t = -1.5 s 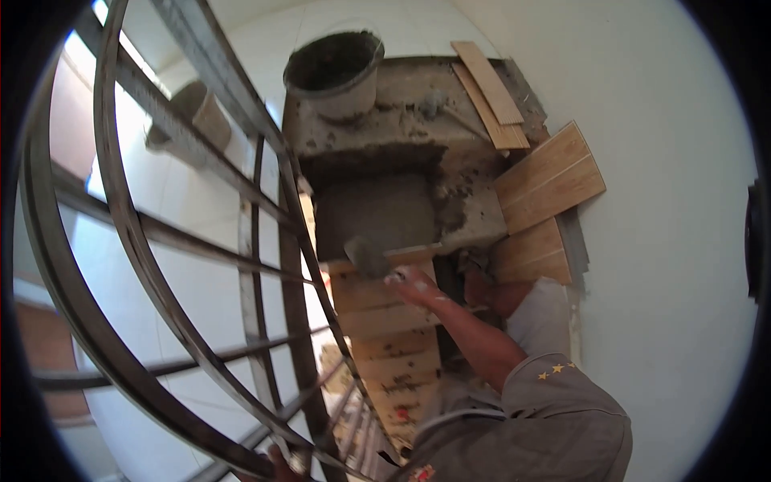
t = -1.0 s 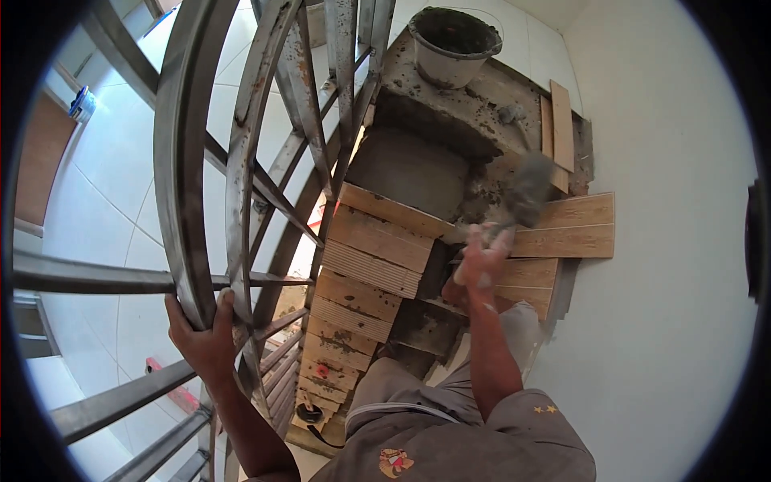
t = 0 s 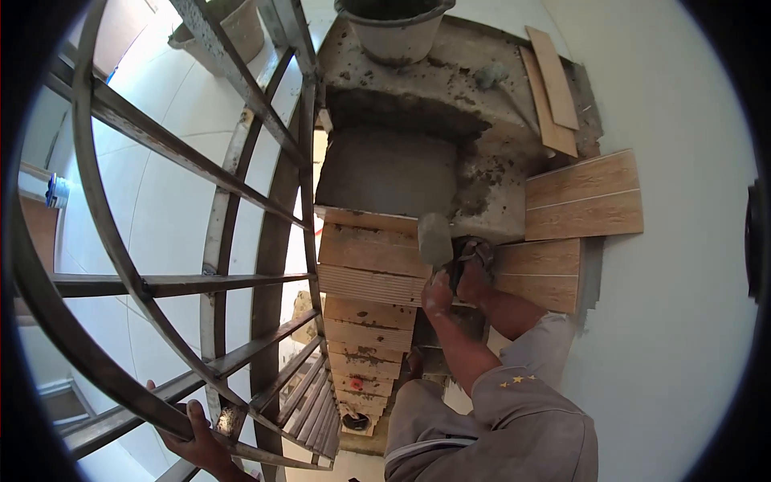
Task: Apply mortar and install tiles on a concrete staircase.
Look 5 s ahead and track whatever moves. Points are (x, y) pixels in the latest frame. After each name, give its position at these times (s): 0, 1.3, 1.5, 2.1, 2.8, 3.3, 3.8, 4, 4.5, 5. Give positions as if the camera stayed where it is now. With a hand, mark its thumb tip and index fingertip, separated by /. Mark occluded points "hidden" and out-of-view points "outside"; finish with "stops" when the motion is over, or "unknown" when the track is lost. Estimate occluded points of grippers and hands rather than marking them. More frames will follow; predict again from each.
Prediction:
metal trowel with wooden handle: (436, 251) (379, 235) (337, 236) (386, 243) (393, 193) (510, 250) (589, 309) (583, 296) (581, 245) (607, 210)
left hand: (188, 401)/(149, 388) (202, 400)/(159, 389) (199, 400)/(157, 391) (200, 397)/(161, 389) (195, 395)/(164, 390) (189, 383)/(159, 378) (160, 393)/(153, 371) (151, 397)/(152, 372) (188, 385)/(166, 386) (203, 389)/(185, 394)
right hand: (432, 277)/(443, 268) (388, 243)/(372, 255) (338, 251)/(342, 262) (392, 256)/(403, 254) (409, 198)/(404, 215) (498, 305)/(499, 298) (567, 346)/(567, 340) (567, 338)/(570, 335) (579, 285)/(580, 284) (597, 236)/(593, 246)

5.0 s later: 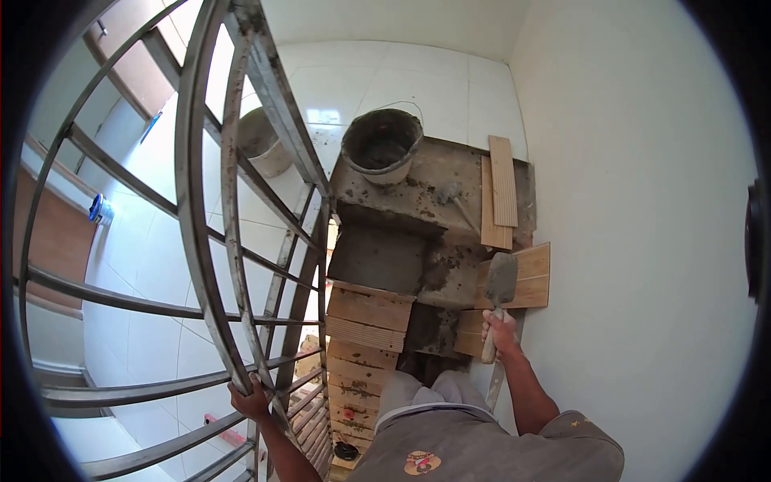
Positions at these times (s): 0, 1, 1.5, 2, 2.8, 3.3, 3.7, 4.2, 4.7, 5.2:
metal trowel with wooden handle: (500, 293) (546, 274) (548, 276) (526, 239) (507, 157) (393, 124) (384, 144) (381, 154) (395, 137) (393, 116)
narrow ribbed tile with red-brown back: (504, 181) (504, 181) (501, 185) (377, 309) (347, 348) (362, 198) (368, 188) (377, 185) (370, 199) (399, 171)
left hand: (251, 375)/(236, 379) (496, 214)/(482, 205) (500, 173)/(493, 182) (370, 295)/(374, 301) (330, 346)/(350, 334) (364, 197)/(360, 191) (366, 180)/(364, 177) (373, 176)/(372, 174) (348, 191)/(366, 179) (366, 157)/(397, 140)
right hand: (488, 310)/(489, 315) (511, 302)/(515, 302) (516, 306)/(521, 304) (512, 279)/(515, 277) (517, 202)/(520, 189) (400, 140)/(401, 140) (401, 150)/(399, 151) (397, 152)/(397, 154) (431, 143)/(426, 142) (426, 130)/(419, 115)

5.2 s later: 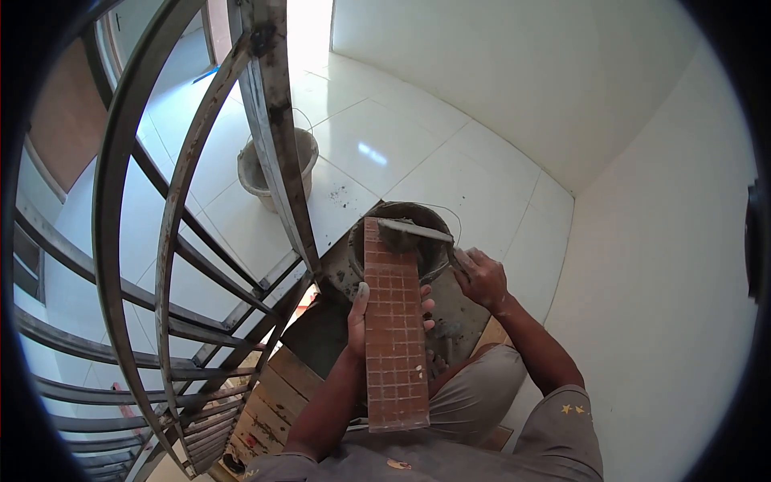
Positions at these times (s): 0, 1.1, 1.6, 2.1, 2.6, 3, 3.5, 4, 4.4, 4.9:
metal trowel with wooden handle: (428, 235) (425, 253) (452, 263) (416, 244) (455, 268) (444, 225) (407, 244) (408, 260) (439, 258) (402, 226)
narrow ribbed tile with red-brown back: (394, 323) (383, 324) (373, 315) (409, 308) (392, 298) (373, 313) (374, 300) (376, 275) (369, 274) (373, 281)
left hand: (364, 285)/(413, 279) (346, 285)/(399, 271) (329, 284)/(385, 263) (373, 273)/(414, 266) (351, 265)/(392, 255) (340, 287)/(382, 285) (343, 273)/(383, 273) (341, 239)/(368, 230) (328, 235)/(358, 225) (346, 255)/(377, 250)
right hand: (456, 271)/(458, 251) (456, 278)/(453, 263) (454, 289)/(460, 273) (432, 276)/(438, 258) (468, 297)/(471, 283) (477, 251)/(474, 253) (437, 236)/(436, 257) (441, 259)/(448, 277) (463, 272)/(462, 269) (429, 212)/(446, 232)

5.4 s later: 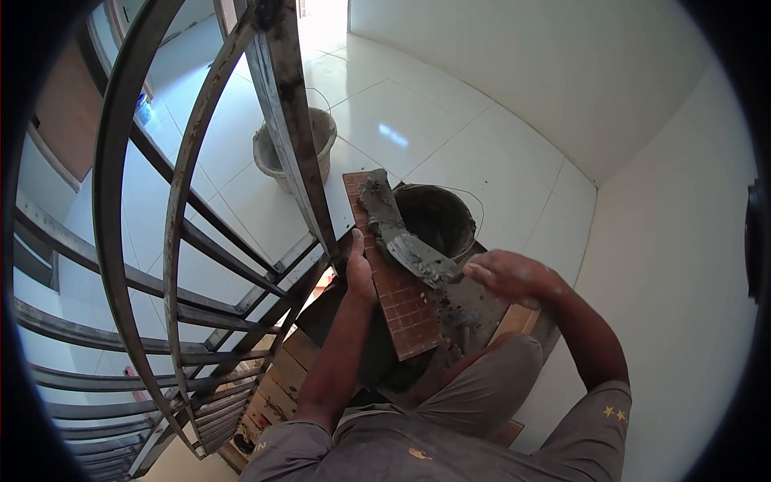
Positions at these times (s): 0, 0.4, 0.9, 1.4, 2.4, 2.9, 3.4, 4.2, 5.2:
metal trowel with wooden handle: (432, 265) (443, 265) (431, 226) (430, 277) (443, 204) (447, 201) (430, 251) (450, 244) (449, 311)
narrow ribbed tile with red-brown back: (390, 265) (391, 250) (388, 248) (397, 246) (402, 290) (394, 294) (395, 294) (389, 282) (398, 273)
left hand: (357, 229)/(386, 220) (353, 210)/(377, 201) (348, 213)/(365, 207) (361, 208)/(381, 200) (372, 264)/(396, 260) (361, 263)/(389, 256) (362, 263)/(387, 253) (356, 253)/(384, 240) (358, 238)/(381, 224)
right hand: (469, 267)/(473, 278) (486, 277)/(482, 274) (472, 240)/(468, 241) (478, 279)/(472, 278) (481, 207)/(485, 205) (493, 204)/(497, 215) (458, 248)/(472, 255) (495, 260)/(497, 256) (494, 326)/(494, 317)

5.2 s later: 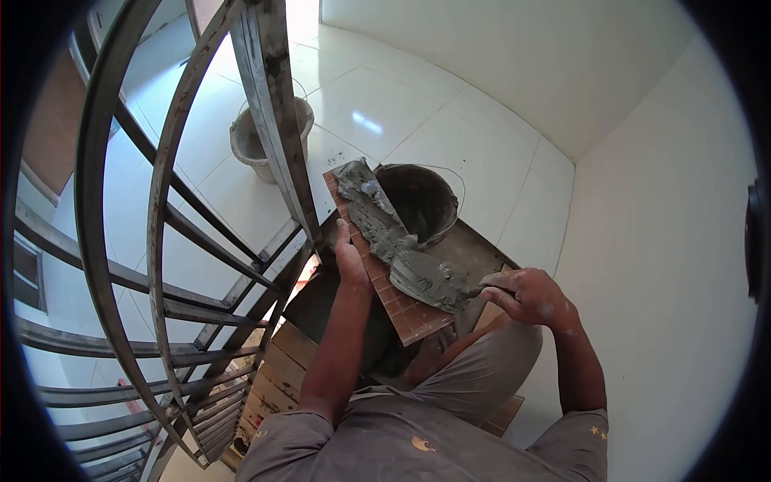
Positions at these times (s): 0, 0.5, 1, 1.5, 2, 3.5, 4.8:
metal trowel with wooden handle: (441, 284) (471, 224) (434, 264) (423, 243) (441, 285) (431, 150) (427, 186)
narrow ribbed tile with red-brown back: (384, 252) (382, 218) (376, 225) (378, 233) (371, 226) (379, 258) (379, 259)
left hand: (341, 220)/(364, 204) (341, 182)/(362, 171) (334, 187)/(354, 178) (339, 197)/(354, 191) (321, 194)/(340, 188) (343, 225)/(365, 217) (340, 229)/(373, 216)
right hand: (487, 295)/(486, 287) (512, 230)/(513, 238) (480, 254)/(484, 254) (457, 227)/(473, 235) (493, 287)/(498, 289) (460, 168)/(462, 168) (471, 177)/(477, 197)

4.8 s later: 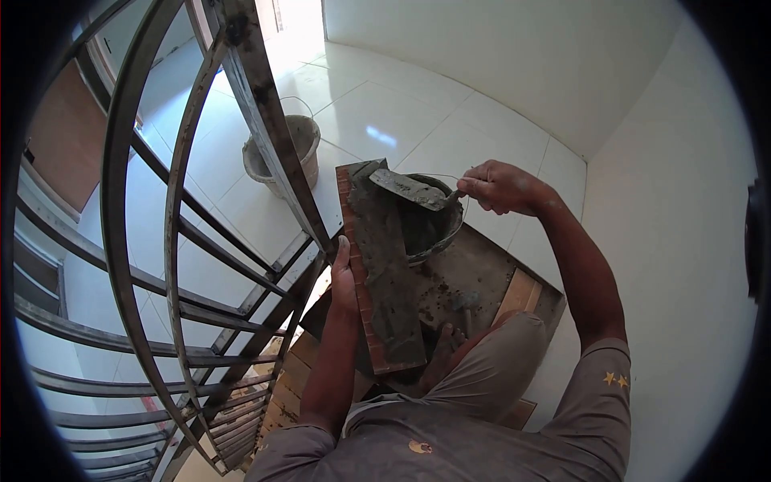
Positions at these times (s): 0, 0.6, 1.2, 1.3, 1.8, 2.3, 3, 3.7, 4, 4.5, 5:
metal trowel with wooden handle: (422, 194) (425, 190) (424, 254) (431, 262) (457, 321) (433, 304) (474, 333) (415, 202) (414, 249) (455, 288) (425, 283)
narrow ribbed tile with red-brown back: (381, 266) (381, 267) (376, 260) (379, 257) (382, 247) (382, 244) (389, 235) (392, 276) (392, 277) (387, 275) (379, 335)
left hand: (343, 239)/(374, 226) (342, 239)/(373, 226) (337, 230)/(357, 218) (340, 228)/(358, 215) (341, 216)/(363, 202) (336, 215)/(357, 199) (337, 203)/(356, 193) (357, 230)/(374, 226) (352, 236)/(369, 230) (345, 240)/(368, 228) (344, 306)/(390, 302)
right hand: (462, 182)/(472, 201) (463, 176)/(472, 197) (467, 241)/(479, 257) (474, 249)/(485, 265) (502, 302)/(517, 316) (477, 322)/(479, 319) (513, 365)/(517, 351) (446, 209)/(456, 202) (445, 229)/(469, 243) (507, 309)/(505, 324) (481, 316)/(492, 298)

